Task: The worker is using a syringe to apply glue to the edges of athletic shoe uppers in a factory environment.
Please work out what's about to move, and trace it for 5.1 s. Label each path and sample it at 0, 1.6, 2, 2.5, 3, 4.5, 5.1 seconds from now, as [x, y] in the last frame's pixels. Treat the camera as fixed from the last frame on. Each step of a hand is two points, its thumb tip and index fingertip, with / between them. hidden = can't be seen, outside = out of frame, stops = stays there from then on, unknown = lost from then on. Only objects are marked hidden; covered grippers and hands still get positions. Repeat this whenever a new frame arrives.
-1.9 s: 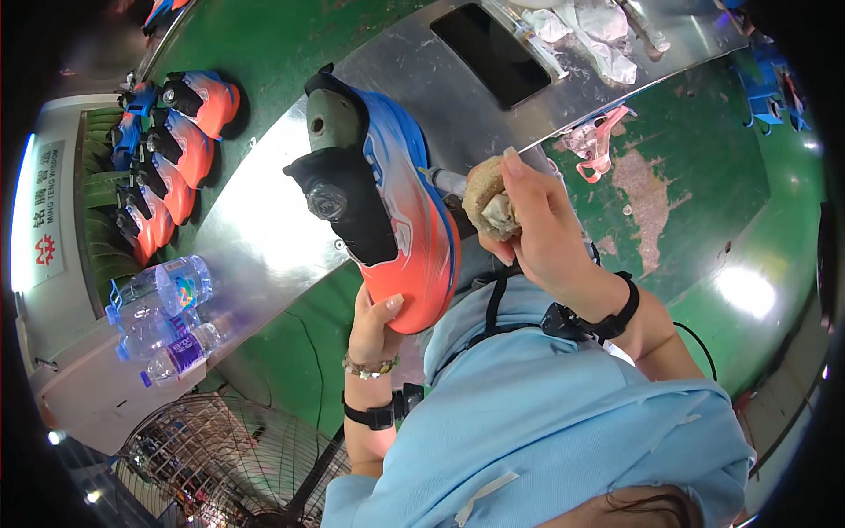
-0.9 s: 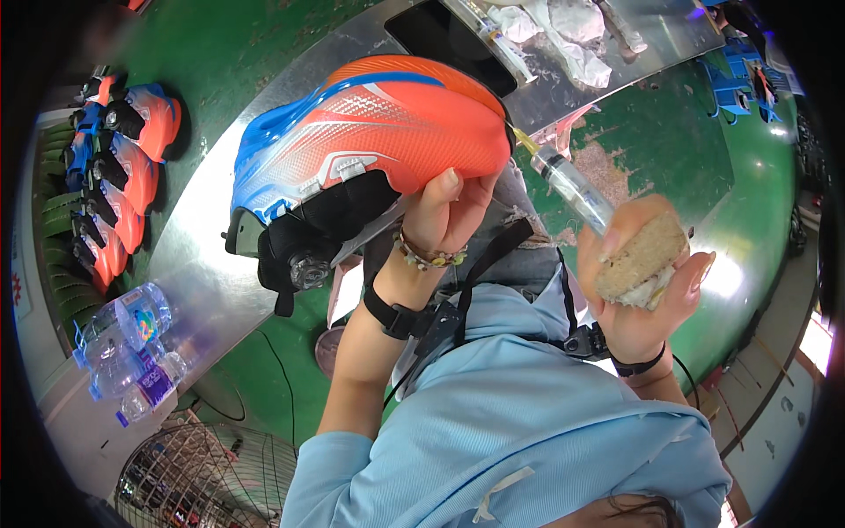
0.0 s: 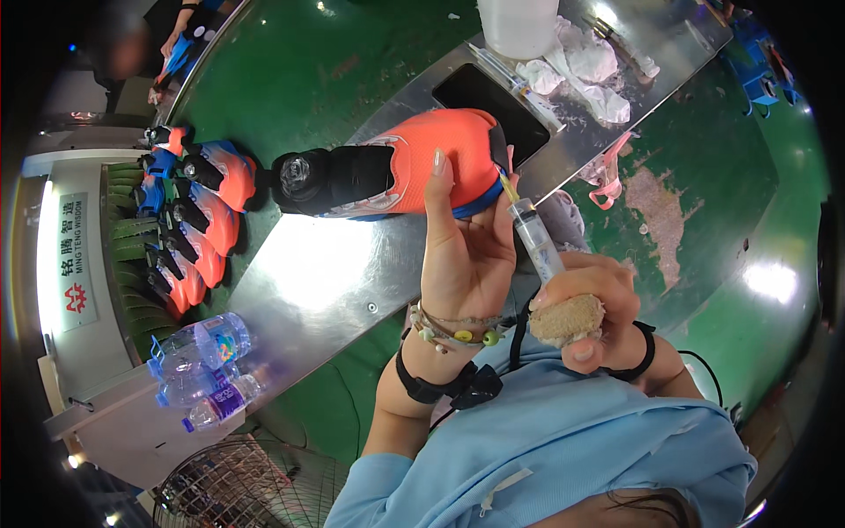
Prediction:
glue syringe with padded grip: [544, 253] [618, 178] [614, 165] [668, 109] [685, 102] [598, 297] [507, 219]
orange and blue athletic shoe: [396, 169] [242, 155] [233, 165] stops
orange and blue athletic shoe: hidden outside outside outside [348, 121] [242, 392] [309, 217]
left hand: [437, 162]/[475, 149] [265, 183]/[277, 182] [329, 48]/[352, 49] outside outside [454, 299]/[383, 189] [293, 255]/[236, 124]
right hand: [552, 357]/[545, 297] [592, 210]/[618, 178] [583, 195]/[608, 160] [659, 136]/[662, 117] [680, 116]/[673, 99] unknown

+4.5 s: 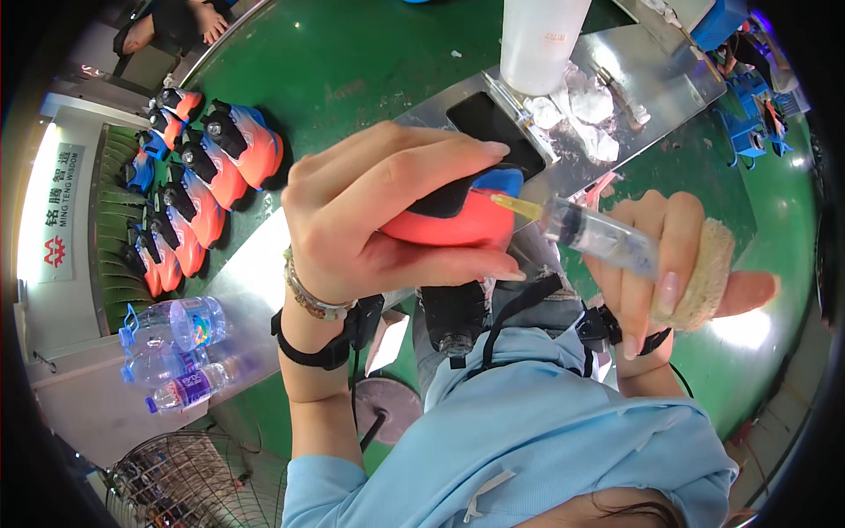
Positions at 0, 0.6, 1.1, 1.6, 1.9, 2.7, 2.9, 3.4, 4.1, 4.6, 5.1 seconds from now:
glue syringe with padded grip: [614, 244] [529, 208] [502, 226] [512, 229] [490, 211] [479, 219] [486, 232] [556, 253] [568, 210] [547, 219] [551, 224]
orange and blue athletic shoe: [442, 211] [394, 167] [371, 186] [361, 205] [359, 203] [410, 253] [411, 248] [427, 209] [439, 156] [446, 125] [438, 115]
left hand: [498, 252]/[479, 146] [380, 187]/[319, 78] [282, 125]/[278, 82] [259, 111]/[278, 101] [258, 166]/[275, 165] [403, 337]/[406, 313] [410, 331]/[423, 305] [459, 260]/[487, 218] [483, 173]/[499, 148] [480, 138]/[498, 143] [467, 128]/[489, 135]
right hand: [774, 294]/[680, 293] [674, 268]/[564, 228] [581, 227]/[519, 249] [563, 230]/[523, 249] [519, 216]/[496, 232] [517, 201]/[490, 236] [528, 214]/[497, 250] [653, 270]/[583, 282] [616, 265]/[578, 245] [545, 317]/[545, 255] [542, 325]/[549, 260]

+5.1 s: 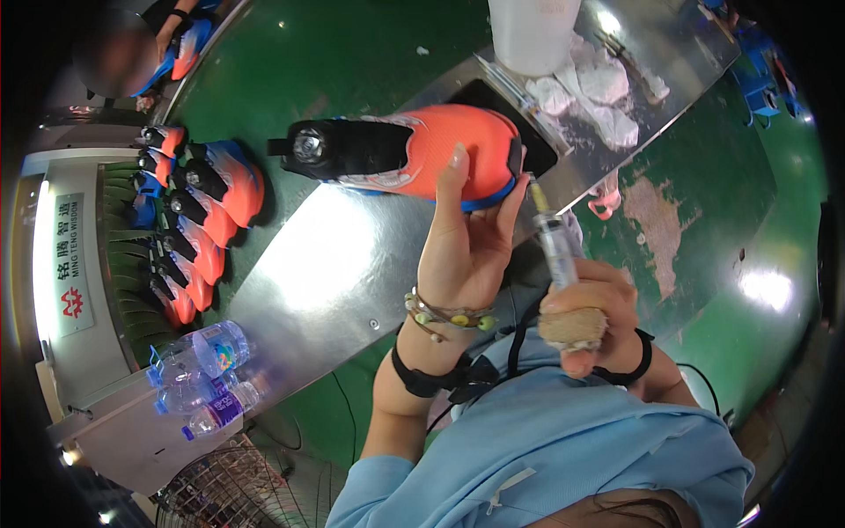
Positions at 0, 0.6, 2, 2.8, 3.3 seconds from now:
glue syringe with padded grip: [560, 257] [664, 170] [652, 157] [653, 209] [563, 292]
orange and blue athletic shoe: [407, 156] [251, 148] stops
orange and blue athletic shoe: hidden outside [359, 234] outside [400, 294]
left hand: [454, 148]/[485, 145] [269, 179]/[281, 169] [359, 326]/[372, 313] [343, 300]/[283, 226] [432, 346]/[364, 196]
right hand: [547, 373]/[556, 301] [679, 206]/[655, 187] [662, 186]/[642, 172] [747, 278]/[661, 213] [784, 366]/[630, 346]

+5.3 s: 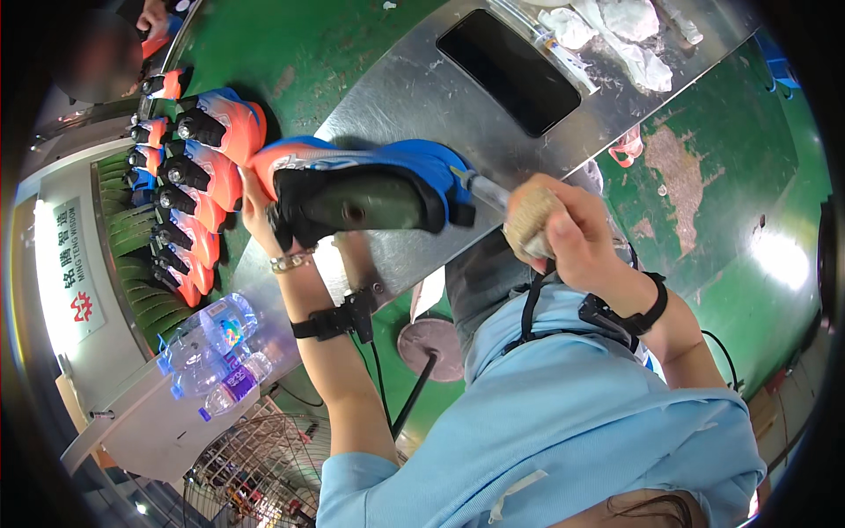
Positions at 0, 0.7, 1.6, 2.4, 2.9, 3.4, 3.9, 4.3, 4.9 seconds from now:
glue syringe with padded grip: [499, 198] [490, 209] [646, 256] [653, 219] [637, 226] [709, 148] [641, 92] [554, 195] [602, 174]
orange and blue athletic shoe: [357, 187] [403, 243] [462, 206] [461, 134] [442, 116] [315, 68] [228, 91] stops
left hand: [258, 180]/[250, 170] [388, 333]/[404, 320] [526, 255]/[534, 188] [550, 142]/[541, 86] [514, 108]/[531, 101] [308, 106]/[331, 92] [328, 195]/[347, 169] [460, 179]/[494, 141] [268, 246]/[273, 224]
right hand: [545, 216]/[511, 228] [529, 194]/[500, 232] [737, 280]/[655, 286] [689, 353]/[656, 259] [656, 357]/[636, 270] [733, 232]/[693, 175] [659, 101]/[631, 102] [652, 197]/[601, 245] [612, 253]/[616, 222]

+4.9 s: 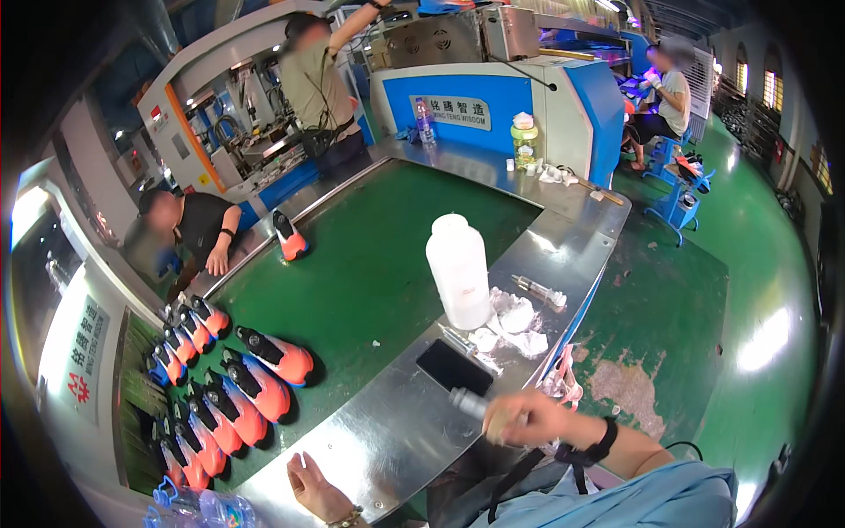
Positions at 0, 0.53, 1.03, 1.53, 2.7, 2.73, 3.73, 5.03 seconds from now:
glue syringe with padded grip: [481, 409] [471, 197] [448, 198] [446, 198] [522, 378] [532, 393] [559, 416] [567, 439]
white plastic glue bottle: [458, 272] [458, 272] [458, 272] [458, 272] [535, 438] [535, 450] [518, 476] [526, 479]
left hand: [297, 465]/[300, 455] [357, 492]/[352, 488] [360, 489]/[357, 485] [406, 445]/[399, 439] [536, 439]/[520, 406] [541, 437]/[532, 402] [558, 422]/[550, 403] [569, 446]/[564, 438]
right hand: [497, 440]/[493, 426] [490, 166]/[473, 187] [436, 169]/[444, 192] [452, 209]/[454, 204] [535, 433]/[518, 380] [539, 446]/[521, 398] [564, 428]/[541, 437] [569, 423]/[564, 419]

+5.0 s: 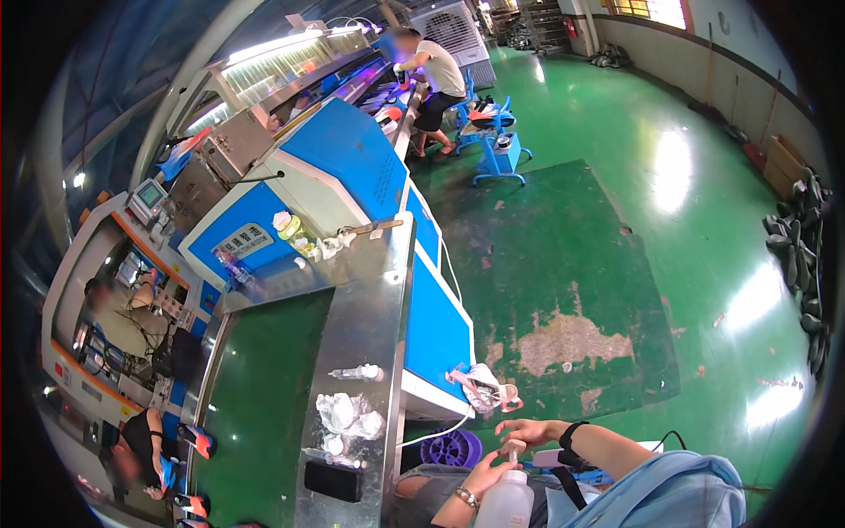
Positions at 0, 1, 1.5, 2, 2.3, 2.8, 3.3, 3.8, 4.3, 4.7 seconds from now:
white plastic glue bottle: [506, 504] [512, 503] [515, 502] [518, 517] outside outside outside stops
left hand: [513, 462]/[511, 453] [521, 464]/[519, 454] [522, 463]/[519, 455] [525, 470]/[527, 465] [522, 464]/[524, 461] [521, 467]/[521, 466] [522, 458]/[522, 460] stops
right hand: [503, 439]/[498, 437] [518, 430]/[521, 428] [520, 432]/[523, 433] [523, 446]/[523, 448] [518, 441]/[521, 447] [512, 453]/[523, 456] [517, 451]/[534, 453] [517, 449]/[525, 455] [519, 439]/[532, 443] [520, 440]/[536, 442]

